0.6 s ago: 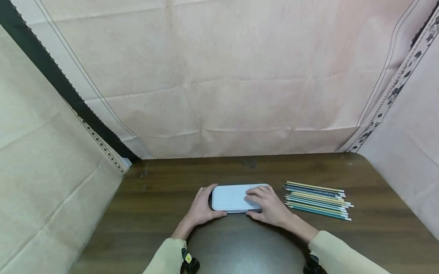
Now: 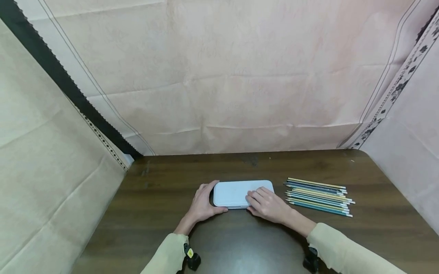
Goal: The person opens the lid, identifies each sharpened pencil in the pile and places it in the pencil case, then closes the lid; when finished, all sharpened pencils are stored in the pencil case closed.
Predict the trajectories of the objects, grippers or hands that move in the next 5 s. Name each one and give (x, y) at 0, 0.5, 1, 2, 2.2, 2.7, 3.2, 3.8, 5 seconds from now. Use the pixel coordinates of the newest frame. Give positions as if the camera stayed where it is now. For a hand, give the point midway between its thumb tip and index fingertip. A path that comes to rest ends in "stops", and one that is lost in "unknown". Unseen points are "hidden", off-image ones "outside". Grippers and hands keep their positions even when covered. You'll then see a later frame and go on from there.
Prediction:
light blue pencil case: (244, 194) (244, 194) (244, 194) (243, 185) stops
right hand: (243, 204) (244, 201) (254, 183) (267, 160) (267, 160) (267, 162) (284, 168) (335, 213) (334, 215)

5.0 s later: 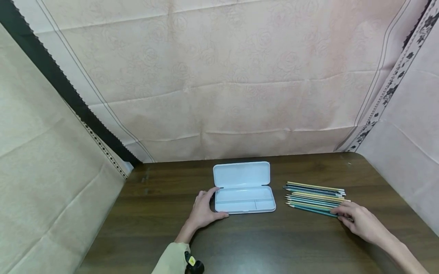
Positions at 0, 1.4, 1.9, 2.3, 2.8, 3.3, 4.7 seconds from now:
teal pencil: (320, 212) (303, 201) (289, 197) (279, 195) (268, 194) (260, 194) (245, 198)
right hand: (334, 217) (313, 205) (298, 199) (289, 196) (279, 196) (271, 195) (255, 196)

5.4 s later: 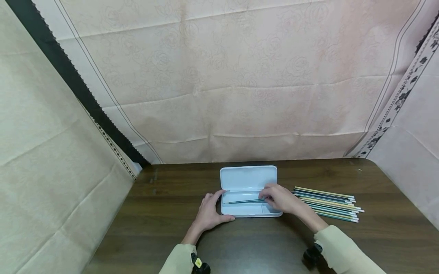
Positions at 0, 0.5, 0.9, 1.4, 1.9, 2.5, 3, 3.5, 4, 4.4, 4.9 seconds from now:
teal pencil: (324, 215) (324, 215) (324, 215) (324, 215) (324, 215) (324, 215) (324, 215) (324, 215) (323, 212) (316, 208) (300, 204)
right hand: (260, 201) (277, 197) (313, 207) (333, 215) (338, 218) (339, 220) (337, 219) (336, 219) (335, 216) (326, 212) (310, 207)

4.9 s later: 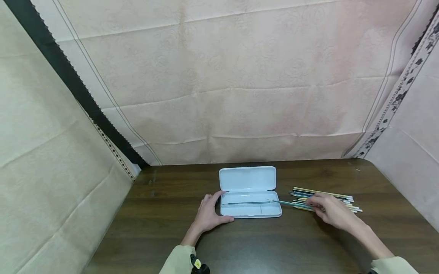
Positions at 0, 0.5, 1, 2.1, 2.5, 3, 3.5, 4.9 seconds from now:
teal pencil: (299, 205) (287, 202) (277, 200) (257, 200) (252, 201) (251, 199) stops
right hand: (308, 207) (297, 204) (288, 202) (268, 200) (263, 200) (259, 201) (273, 197) (334, 215)

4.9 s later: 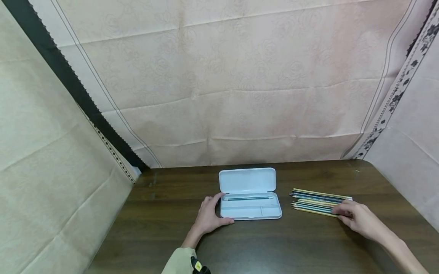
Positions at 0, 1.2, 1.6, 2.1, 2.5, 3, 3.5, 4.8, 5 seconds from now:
yellow pencil: (324, 213) (324, 213) (322, 212) (318, 210) (310, 206) (299, 204) (285, 202) (258, 204) (255, 204)
right hand: (334, 216) (334, 216) (332, 215) (326, 212) (317, 209) (306, 205) (294, 203) (266, 204) (264, 204)

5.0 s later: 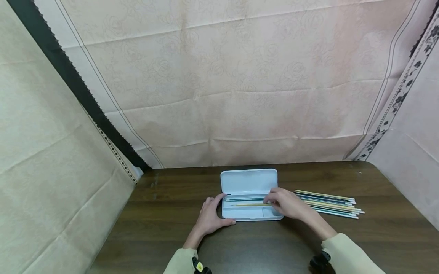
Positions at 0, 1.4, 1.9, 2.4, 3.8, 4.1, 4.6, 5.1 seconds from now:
teal pencil: (326, 212) (326, 212) (326, 212) (326, 212) (325, 213) (325, 213) (323, 212) (316, 209)
right hand: (266, 205) (294, 201) (323, 210) (336, 216) (337, 216) (337, 217) (334, 215) (326, 211)

